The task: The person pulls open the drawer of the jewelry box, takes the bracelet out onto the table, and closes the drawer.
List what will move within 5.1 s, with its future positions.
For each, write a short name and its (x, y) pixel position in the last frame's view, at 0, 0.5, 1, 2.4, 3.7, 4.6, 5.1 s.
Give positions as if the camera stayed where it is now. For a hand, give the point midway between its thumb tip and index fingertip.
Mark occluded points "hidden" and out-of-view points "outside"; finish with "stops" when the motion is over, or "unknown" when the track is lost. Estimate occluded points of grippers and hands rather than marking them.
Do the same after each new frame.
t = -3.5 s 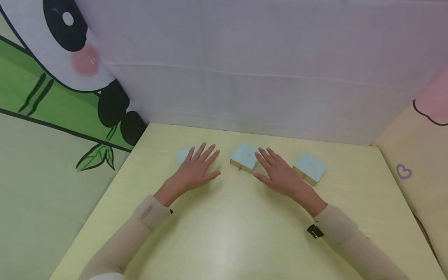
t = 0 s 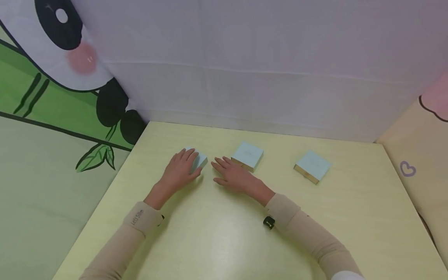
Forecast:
left hand: (193, 161) (193, 164) (192, 164) (182, 166) (187, 162) (188, 162) (192, 157)
right hand: (208, 171) (209, 172) (211, 172) (213, 164) (203, 158) stops

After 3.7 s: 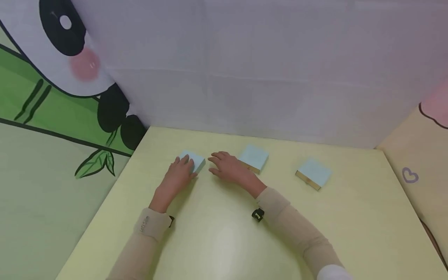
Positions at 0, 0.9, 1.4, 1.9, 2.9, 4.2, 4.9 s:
right hand: (204, 164) (206, 166) (206, 165) (203, 168) (198, 160) (214, 164) (216, 161)

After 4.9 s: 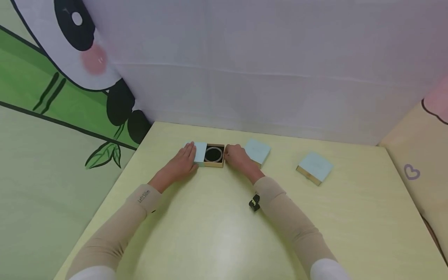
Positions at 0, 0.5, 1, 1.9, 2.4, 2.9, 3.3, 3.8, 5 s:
pale bangle bracelet: (214, 154) (212, 152) (212, 152) (212, 153) (205, 172) (207, 175) stops
right hand: (219, 155) (205, 149) (202, 150) (203, 153) (195, 173) (195, 177) (195, 177) (203, 161) (223, 155)

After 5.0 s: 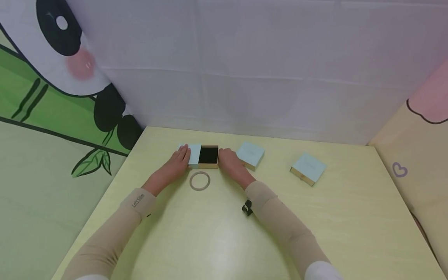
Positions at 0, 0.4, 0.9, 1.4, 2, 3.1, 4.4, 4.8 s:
right hand: (216, 159) (216, 158) (206, 157) (197, 155) (195, 158) (205, 160) (216, 161) (226, 161)

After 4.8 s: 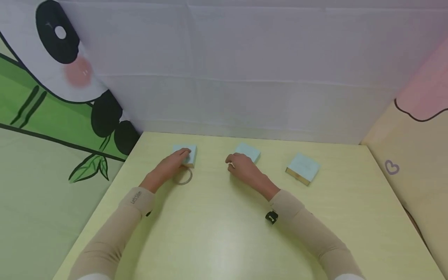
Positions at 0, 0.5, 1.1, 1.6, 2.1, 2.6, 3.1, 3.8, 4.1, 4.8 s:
left hand: (182, 159) (193, 159) (237, 165) (246, 157) (243, 161) (238, 162) (245, 160) (244, 159) (242, 160) (232, 160)
right hand: (222, 163) (249, 162) (279, 169) (281, 170) (282, 169) (278, 171) (272, 168) (268, 168) stops

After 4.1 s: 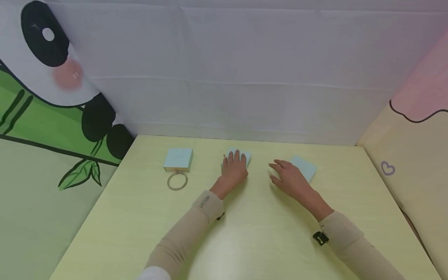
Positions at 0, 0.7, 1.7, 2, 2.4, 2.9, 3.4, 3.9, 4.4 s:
left hand: (238, 161) (228, 162) (237, 155) (238, 156) (236, 158) (229, 158) stops
right hand: (264, 171) (264, 171) (260, 173) (257, 174) (257, 175) (258, 175) (256, 176) (254, 177) (244, 165)

